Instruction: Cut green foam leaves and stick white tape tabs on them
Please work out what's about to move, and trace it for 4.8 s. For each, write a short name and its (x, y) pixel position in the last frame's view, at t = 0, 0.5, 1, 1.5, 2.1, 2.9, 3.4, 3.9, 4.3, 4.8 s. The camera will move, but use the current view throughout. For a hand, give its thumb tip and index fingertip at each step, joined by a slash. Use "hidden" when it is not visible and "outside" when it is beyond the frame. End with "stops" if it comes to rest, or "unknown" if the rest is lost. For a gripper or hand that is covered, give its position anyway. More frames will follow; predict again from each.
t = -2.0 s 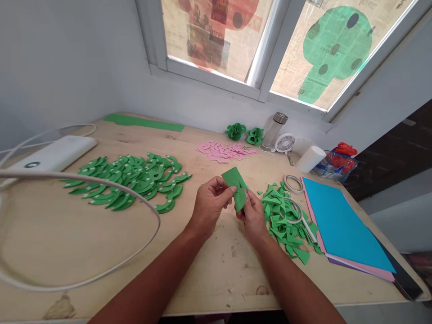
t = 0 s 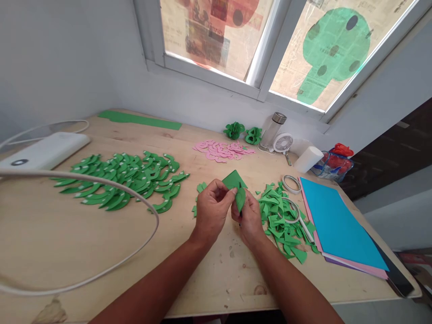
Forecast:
green foam leaf piece: (236, 186) (236, 186) (235, 185) (236, 185) (233, 188) (224, 186) (227, 190) (229, 194) stops
small black snips: (240, 188) (240, 187) (240, 187) (240, 187) (238, 188) (233, 191) stops
left hand: (237, 189)/(229, 197) (237, 189)/(230, 197) (237, 189)/(229, 196) (237, 189)/(228, 197) (233, 186)/(231, 191) (227, 181)/(223, 185) (229, 184)/(225, 188) (232, 188)/(225, 194) stops
right hand: (244, 192)/(238, 205) (243, 192)/(238, 204) (242, 191)/(237, 204) (241, 191)/(236, 203) (237, 192)/(231, 198) (235, 193)/(234, 209) stops

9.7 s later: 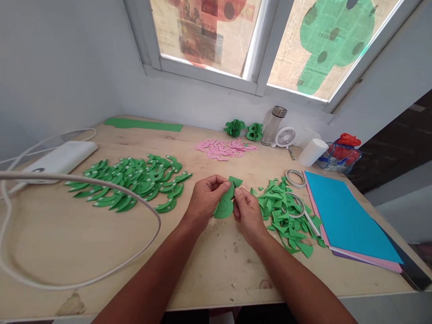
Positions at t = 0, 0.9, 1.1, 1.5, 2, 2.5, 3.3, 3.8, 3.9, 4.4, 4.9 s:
green foam leaf piece: (226, 199) (224, 201) (223, 203) (223, 204) (223, 205) (223, 206) (233, 187) (232, 184) (228, 177) (232, 179) (231, 180)
small black snips: (234, 193) (234, 194) (234, 194) (234, 194) (234, 193) (235, 192) (252, 186) (258, 183) (256, 179) (256, 183) (256, 183)
left hand: (234, 184)/(230, 189) (235, 185)/(232, 188) (235, 184)/(231, 188) (235, 185)/(231, 189) (236, 186)/(232, 191) (236, 186)/(232, 191) (228, 179)/(221, 181) (232, 182)/(228, 186) (227, 179)/(223, 181) (232, 182)/(226, 183) (239, 185)/(239, 187)
right hand: (236, 189)/(234, 203) (236, 189)/(234, 203) (235, 189)/(234, 203) (236, 189)/(238, 205) (236, 188)/(238, 204) (236, 188)/(238, 202) (239, 189)/(245, 194) (247, 183)/(247, 187) (252, 180)/(246, 186) (245, 182)/(245, 185) (246, 183)/(246, 186)

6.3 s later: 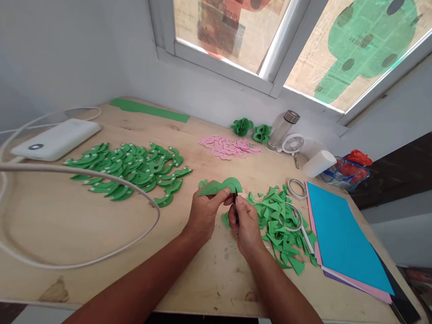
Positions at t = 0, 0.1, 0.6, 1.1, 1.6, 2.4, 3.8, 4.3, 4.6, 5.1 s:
right hand: (239, 196)/(227, 205) (239, 196)/(227, 206) (239, 196)/(227, 207) (238, 196)/(227, 206) (239, 197)/(228, 209) (240, 197)/(229, 213) stops

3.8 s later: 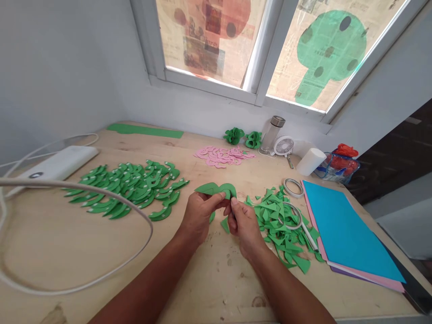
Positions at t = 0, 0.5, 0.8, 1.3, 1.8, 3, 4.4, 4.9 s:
green foam leaf piece: (217, 189) (218, 188) (218, 188) (219, 186) (219, 187) (219, 185) (226, 183) (227, 183)
left hand: (230, 194)/(223, 203) (230, 194)/(224, 200) (228, 194)/(223, 197) (226, 193)/(222, 196) (227, 193)/(223, 194) (225, 193)/(218, 200) (227, 194)/(223, 198) (227, 193)/(222, 199)

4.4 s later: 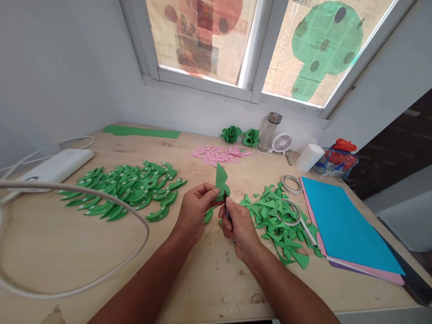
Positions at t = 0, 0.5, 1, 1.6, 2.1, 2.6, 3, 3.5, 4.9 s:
green foam leaf piece: (221, 181) (222, 182) (222, 182) (223, 183) (223, 184) (224, 184) (224, 186) (226, 187) (228, 190)

